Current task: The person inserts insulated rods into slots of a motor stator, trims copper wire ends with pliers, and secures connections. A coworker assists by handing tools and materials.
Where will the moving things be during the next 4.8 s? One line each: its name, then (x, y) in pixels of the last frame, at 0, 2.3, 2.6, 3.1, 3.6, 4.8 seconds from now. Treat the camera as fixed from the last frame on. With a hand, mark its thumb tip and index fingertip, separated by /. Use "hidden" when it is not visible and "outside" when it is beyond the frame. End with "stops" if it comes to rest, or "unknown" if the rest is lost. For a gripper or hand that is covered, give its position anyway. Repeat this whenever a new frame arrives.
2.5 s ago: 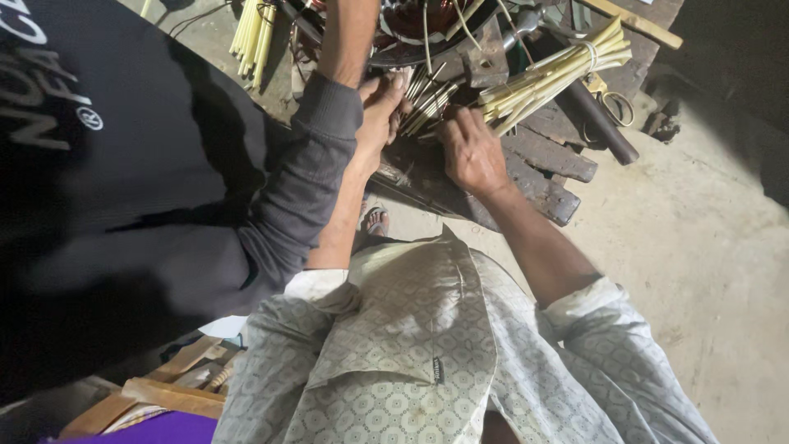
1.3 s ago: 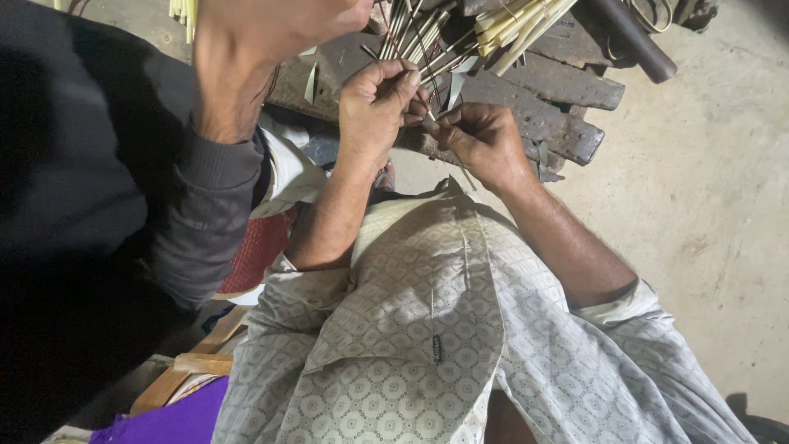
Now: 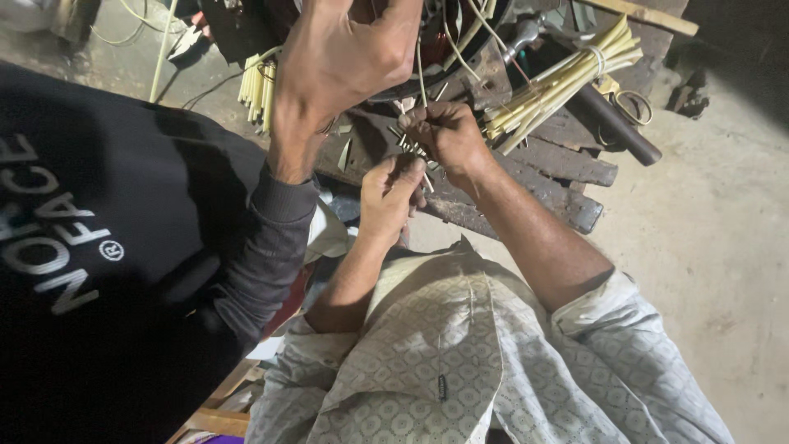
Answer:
tied bundle of long yellow sleeves: (570, 76) (570, 76) (570, 76) (570, 76) (570, 76) outside
sleeved copper lead wire: (423, 92) (449, 80) stops
sleeved copper lead wire: hidden hidden (373, 89) (396, 102) (396, 104) (386, 102)
left hand: (415, 161)/(420, 170) (348, 74)/(388, 80) (372, 102)/(386, 106) (367, 122)/(384, 127) (383, 158)/(389, 147) (349, 168)/(345, 154)
right hand: (405, 121)/(408, 129) (489, 190)/(487, 197) (506, 193)/(507, 198) (547, 179)/(549, 174) (555, 151)/(557, 148) (591, 25)/outside

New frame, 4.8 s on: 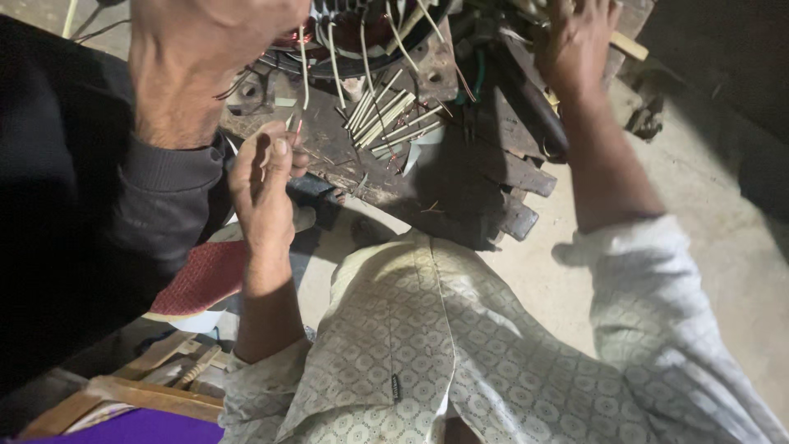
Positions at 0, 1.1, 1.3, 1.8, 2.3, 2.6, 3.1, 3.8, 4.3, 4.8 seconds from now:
teal-handled pliers: hidden (404, 183) (380, 173) (376, 167) (386, 178) (444, 192) (459, 166) (453, 152) (435, 157) (418, 155)
tied bundle of long yellow sleeves: (533, 10) (505, 75) stops
sleeved copper lead wire: (367, 68) (367, 68) (367, 68) (367, 68) (367, 68) (367, 68) (382, 108) (371, 108) stops
sleeved copper lead wire: (304, 84) (331, 102) (344, 98) (354, 93) (352, 98) (310, 119) stops
left hand: (280, 146)/(280, 130) (325, 169)/(324, 160) (339, 165)/(340, 161) (346, 162)/(348, 164) (320, 171)/(321, 160) (372, 160)/(367, 146) (419, 175)/(424, 163) (404, 170)/(411, 158) (397, 174)/(402, 163) (400, 175)/(404, 164)
right hand: (547, 37)/(544, 4) (415, 204)/(413, 205) (385, 191)/(383, 184) (376, 185)/(376, 177) (392, 195)/(400, 204) (446, 207)/(442, 202) (463, 188)/(459, 182) (459, 167)/(450, 166) (446, 169)/(440, 162) (424, 176)/(423, 165)

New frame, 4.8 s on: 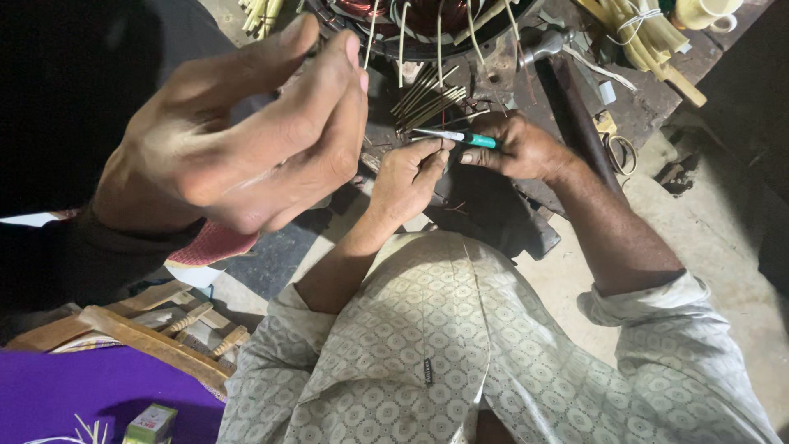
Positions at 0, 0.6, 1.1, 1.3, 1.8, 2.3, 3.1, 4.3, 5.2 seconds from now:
teal-handled pliers: (469, 138) (478, 153) (453, 153) (450, 149) (427, 143) (499, 173) (503, 162) stops
sleeved copper lead wire: (440, 64) (441, 61) (441, 61) (441, 61) (441, 61) (441, 61) (441, 61) (447, 56) (447, 21)
left hand: (444, 155)/(451, 145) (404, 150)/(415, 152) (411, 151)/(413, 160) (411, 150)/(411, 159) (408, 153)/(407, 157) (391, 137)/(380, 120) (428, 105)/(421, 92) (439, 60)/(454, 49) (442, 54)/(467, 41)
right hand: (468, 163)/(468, 152) (484, 177)/(489, 176) (461, 178)/(454, 176) (458, 174)/(453, 173) (429, 172)/(440, 172) (490, 198)/(507, 187) (483, 181)/(481, 168) (446, 101)/(468, 92) (511, 107)/(513, 98)

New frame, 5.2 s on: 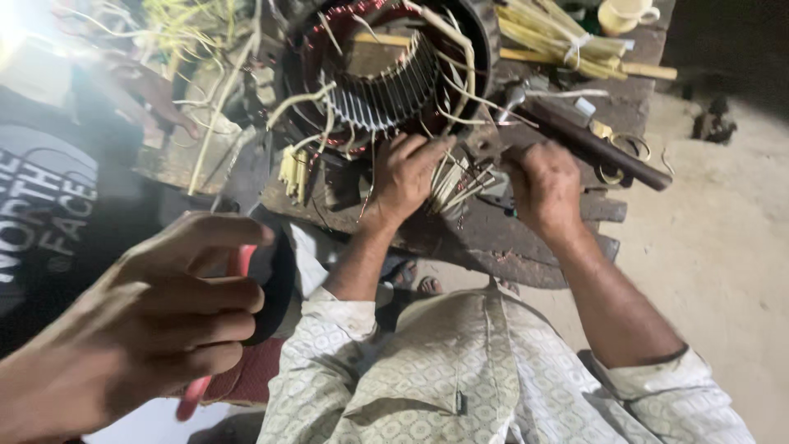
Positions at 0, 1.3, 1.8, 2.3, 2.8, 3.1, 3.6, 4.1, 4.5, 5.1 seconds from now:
sleeved copper lead wire: (432, 136) (434, 138) (438, 142) (449, 149) (443, 144) (438, 139) (443, 146) (448, 145) (434, 139) (440, 149)
left hand: (437, 152)/(451, 136) (440, 157)/(452, 147) (448, 154)/(453, 146) (452, 155)/(454, 150) (452, 159)/(454, 155) (440, 157)/(446, 153) (451, 156)/(453, 154) (452, 155)/(454, 151) (424, 162)/(441, 151) (449, 162)/(452, 161)
right hand: (509, 164)/(507, 158) (461, 155)/(471, 166) (461, 164)/(471, 169) (494, 177)/(507, 174) (499, 193)/(505, 203) (477, 154)/(491, 151) (501, 193)/(514, 196) (491, 185)/(483, 193) (465, 171)/(468, 159) (483, 191)/(480, 179)

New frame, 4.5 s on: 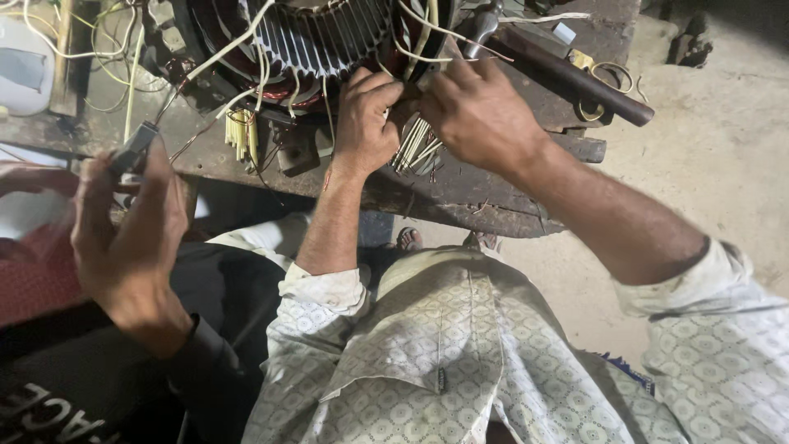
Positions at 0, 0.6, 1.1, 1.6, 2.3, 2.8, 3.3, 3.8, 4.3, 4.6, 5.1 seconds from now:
sleeved copper lead wire: (394, 79) (403, 92) (417, 109) (415, 108) (404, 97) (404, 97) (406, 96) (411, 96) (406, 95) (405, 106) (407, 112)
left hand: (387, 107)/(405, 93) (415, 105)/(418, 104) (413, 108)/(417, 106) (415, 110)/(416, 106) (406, 114)/(407, 106) (407, 115)/(406, 108) (411, 112)/(410, 108) (411, 111)/(412, 109) (400, 118)/(410, 109) (412, 119)/(415, 115) (408, 119)/(412, 118)
right hand: (433, 115)/(435, 100) (455, 136)/(450, 123) (476, 144)/(469, 143) (482, 155)/(479, 145) (444, 136)/(445, 113) (439, 133)/(440, 115) (444, 137)/(446, 118) (444, 142)/(442, 124) (441, 135)/(444, 110) (481, 155)/(475, 142) (476, 176)/(469, 169)

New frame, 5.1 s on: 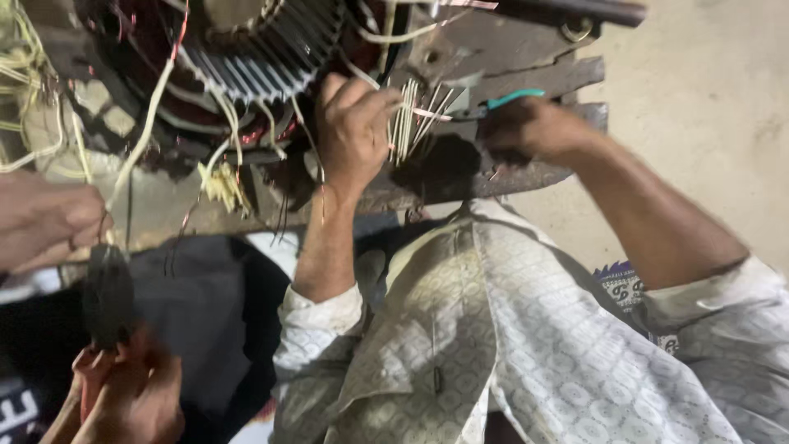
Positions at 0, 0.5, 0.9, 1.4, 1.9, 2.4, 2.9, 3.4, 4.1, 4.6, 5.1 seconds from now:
sleeved copper lead wire: (388, 96) (385, 104) (370, 82) (376, 69) (418, 83) (421, 88) (409, 80) (417, 84) (413, 84) (417, 86) (407, 86)
left hand: (392, 103)/(396, 101) (392, 104)/(394, 103) (387, 92)/(386, 92) (380, 101)/(389, 79) (408, 85)/(414, 78) (414, 92)/(417, 90) (410, 89)/(418, 87) (422, 84)/(420, 82) (415, 88)/(417, 86) (417, 88)/(419, 87) (412, 91)/(414, 89)
right hand: (479, 138)/(469, 133) (420, 130)/(410, 133) (441, 92)/(423, 78) (403, 93)/(419, 79) (464, 93)/(463, 91) (498, 94)/(491, 116) (505, 93)/(517, 89) (500, 105)/(518, 106) (473, 98)/(494, 75) (519, 81)/(515, 84) (444, 106)/(439, 109)

